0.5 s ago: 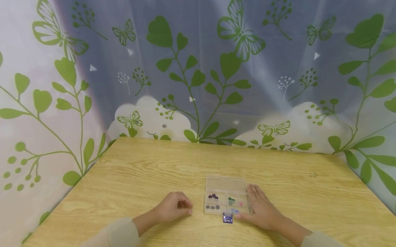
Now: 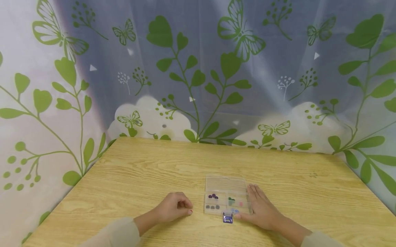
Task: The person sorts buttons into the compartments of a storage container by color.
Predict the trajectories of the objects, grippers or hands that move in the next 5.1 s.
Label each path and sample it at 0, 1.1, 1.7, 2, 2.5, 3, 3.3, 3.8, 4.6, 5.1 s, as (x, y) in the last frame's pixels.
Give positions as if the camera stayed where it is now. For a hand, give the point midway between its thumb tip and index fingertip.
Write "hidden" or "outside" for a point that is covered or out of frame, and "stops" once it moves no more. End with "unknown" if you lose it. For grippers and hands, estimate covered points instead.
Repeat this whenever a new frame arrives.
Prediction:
small bright pink button: (191, 209) (192, 210) (198, 205) (201, 202) (207, 200) (215, 198) (221, 196) (227, 195) (237, 197) (242, 198)
left hand: (193, 206) (193, 207) (197, 201) (199, 199) (205, 197) (212, 195) (217, 194) (223, 192) (234, 194) (238, 195)

